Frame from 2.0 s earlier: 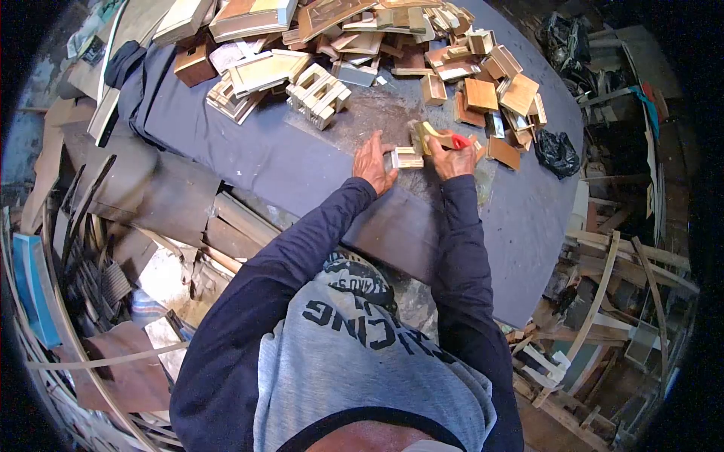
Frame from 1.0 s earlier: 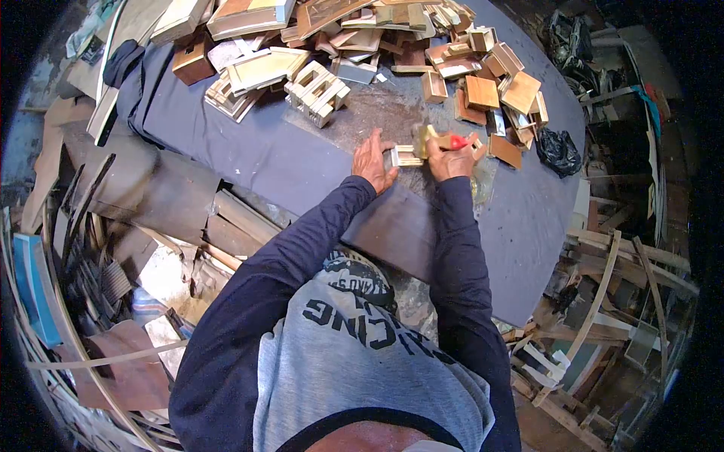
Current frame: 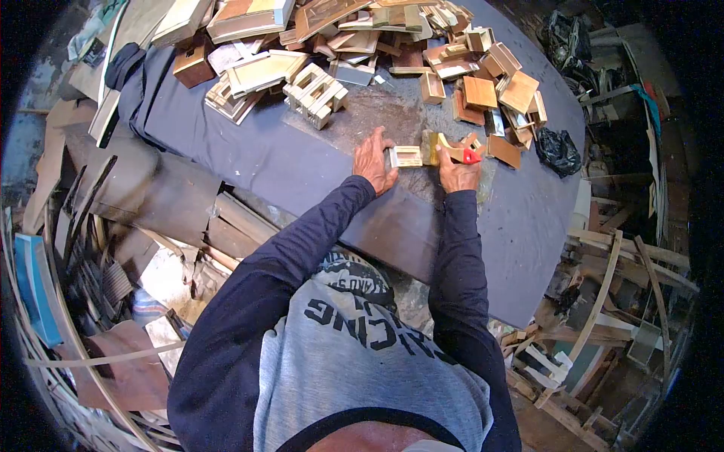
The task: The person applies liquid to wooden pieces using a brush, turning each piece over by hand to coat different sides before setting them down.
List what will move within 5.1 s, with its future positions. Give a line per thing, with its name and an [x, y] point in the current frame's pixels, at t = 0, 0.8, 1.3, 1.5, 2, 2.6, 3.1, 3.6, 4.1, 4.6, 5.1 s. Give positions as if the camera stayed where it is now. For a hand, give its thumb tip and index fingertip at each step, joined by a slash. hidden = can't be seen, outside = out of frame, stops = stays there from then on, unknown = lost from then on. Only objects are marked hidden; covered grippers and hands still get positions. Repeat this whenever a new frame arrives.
paintbrush with red-tipped handle: [445, 148] [445, 155] [457, 158] [461, 147] [453, 147] [453, 151] [439, 147] [450, 146] [445, 157] [436, 160] [445, 149]
left hand: [392, 168]/[380, 129] [394, 167]/[384, 127] [409, 163]/[405, 118] [409, 163]/[400, 117] [409, 162]/[397, 117] [408, 163]/[397, 118] [399, 164]/[385, 119] [399, 166]/[384, 123] [407, 168]/[391, 124] [417, 164]/[392, 125] [409, 163]/[391, 123]
right hand: [440, 147]/[449, 145] [440, 152]/[446, 151] [455, 154]/[459, 156] [460, 144]/[466, 144] [449, 141]/[456, 143] [450, 146]/[456, 147] [437, 143]/[442, 143] [448, 141]/[452, 142] [442, 150]/[451, 146] [433, 158]/[440, 154] [447, 146]/[454, 142]

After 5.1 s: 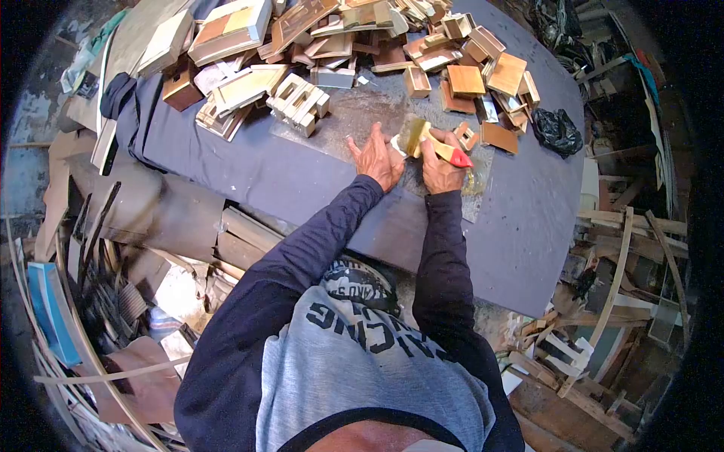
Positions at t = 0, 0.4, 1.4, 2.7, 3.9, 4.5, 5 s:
paintbrush with red-tipped handle: [430, 141] [458, 154] [409, 135] [419, 137] [417, 135] [421, 128] [432, 144]
left hand: [400, 160]/[375, 123] [388, 153]/[391, 115] [378, 161]/[353, 118] [380, 158]/[356, 120] [379, 161]/[355, 122] [379, 160]/[357, 122] [391, 162]/[373, 117]
right hand: [432, 138]/[438, 134] [465, 147]/[466, 148] [412, 130]/[417, 124] [417, 138]/[420, 132] [412, 130]/[420, 128] [416, 126]/[423, 123] [429, 139]/[434, 136]

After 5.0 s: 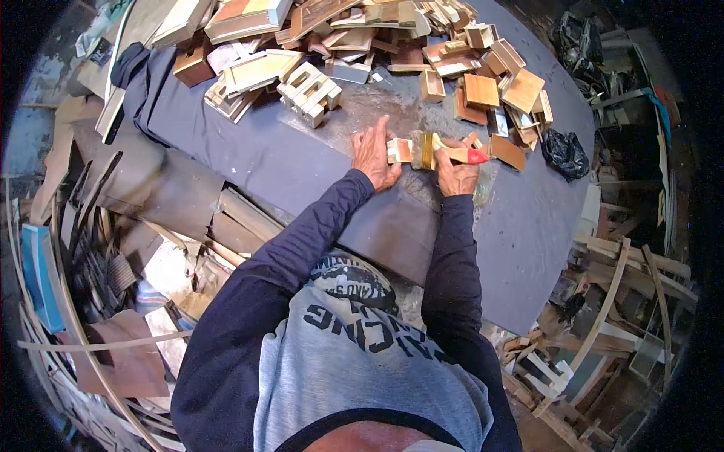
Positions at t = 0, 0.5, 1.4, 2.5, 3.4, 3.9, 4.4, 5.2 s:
paintbrush with red-tipped handle: [439, 150] [463, 136] [451, 147] [440, 155] [461, 155] [470, 156] [467, 145] [517, 184]
small pale wooden box piece: [399, 150] [418, 149] [415, 150] [409, 150] [409, 155] [408, 137] [413, 140] [423, 127]
left hand: [395, 164]/[384, 116] [417, 161]/[409, 115] [412, 163]/[393, 121] [406, 160]/[380, 121] [406, 167]/[382, 126] [410, 148]/[367, 118] [410, 149]/[370, 109] [418, 136]/[388, 92]
right hand: [437, 146]/[442, 143] [462, 135]/[464, 130] [449, 144]/[456, 139] [437, 152]/[442, 148] [470, 145]/[469, 145] [469, 159]/[478, 147] [464, 146]/[471, 136] [536, 190]/[522, 186]

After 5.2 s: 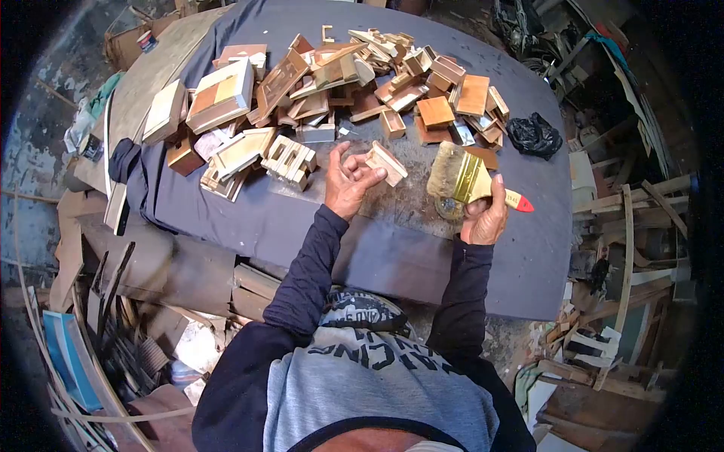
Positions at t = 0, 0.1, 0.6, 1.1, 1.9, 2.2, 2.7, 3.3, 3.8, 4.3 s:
paintbrush with red-tipped handle: [478, 182] [473, 189] [440, 184] [433, 176] [434, 171] [443, 164] [454, 176] [467, 172] [438, 173] [429, 167]
small pale wooden box piece: [386, 164] [384, 166] [381, 169] [373, 178] [383, 183] [389, 196] [385, 199] [386, 189] [389, 181] [386, 179]
left hand: [382, 173]/[350, 144] [382, 175]/[350, 146] [380, 185]/[349, 148] [376, 195]/[349, 157] [387, 197]/[357, 169] [393, 209]/[358, 177] [387, 205]/[344, 187] [388, 194]/[344, 171] [397, 199]/[359, 165] [396, 196]/[361, 169]
right hand: [497, 180]/[484, 182] [500, 179]/[487, 178] [449, 165]/[443, 167] [445, 158]/[438, 168] [439, 150]/[439, 158] [449, 145]/[445, 153] [460, 170]/[457, 168] [483, 164]/[473, 163] [447, 159]/[438, 164] [438, 152]/[429, 160]

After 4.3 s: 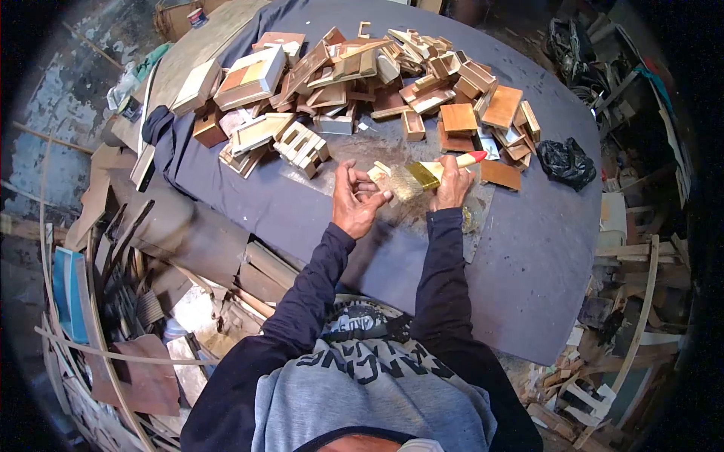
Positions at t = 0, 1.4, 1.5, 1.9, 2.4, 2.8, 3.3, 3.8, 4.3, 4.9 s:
paintbrush with red-tipped handle: [433, 172] [434, 166] [426, 173] [423, 191] [420, 189] [430, 187] [426, 189] [418, 187] [419, 191] [420, 194]
small pale wooden box piece: [381, 176] [382, 191] [383, 192] [373, 188] [370, 189] [371, 183] [369, 180] [372, 184] stops
left hand: [389, 195]/[358, 162] [379, 197]/[350, 175] [379, 197]/[350, 176] [372, 193]/[342, 175] [371, 192]/[341, 175] [371, 187]/[342, 178] [365, 182]/[334, 174] [368, 188]/[339, 183] [370, 190]/[342, 186] [373, 191]/[341, 192]
right hand: [445, 157]/[435, 165] [441, 168]/[448, 161] [424, 172]/[434, 163] [419, 188]/[426, 180] [414, 189]/[418, 179] [422, 186]/[429, 179] [419, 186]/[426, 177] [413, 188]/[420, 179] [415, 190]/[421, 182] [415, 196]/[420, 186]

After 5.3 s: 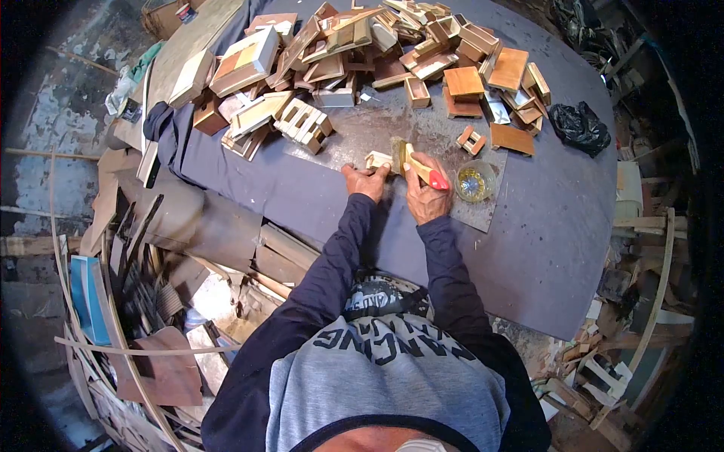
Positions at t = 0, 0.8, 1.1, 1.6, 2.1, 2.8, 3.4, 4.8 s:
paintbrush with red-tipped handle: [415, 165] [417, 166] [451, 158] [533, 186] [508, 183] [492, 172] [485, 167] [484, 168]
left hand: [384, 167]/[348, 165] [369, 185]/[347, 153] [372, 176]/[347, 151] [375, 180]/[351, 150] [382, 183]/[360, 152] [446, 232]/[457, 205] [446, 228]/[455, 210] [451, 230]/[455, 211]
right hand: [412, 167]/[417, 157] [411, 168]/[418, 159] [448, 159]/[455, 149] [536, 182]/[541, 181] [513, 176]/[517, 176] [494, 164]/[501, 167] [483, 160]/[495, 166] [481, 162]/[492, 163]

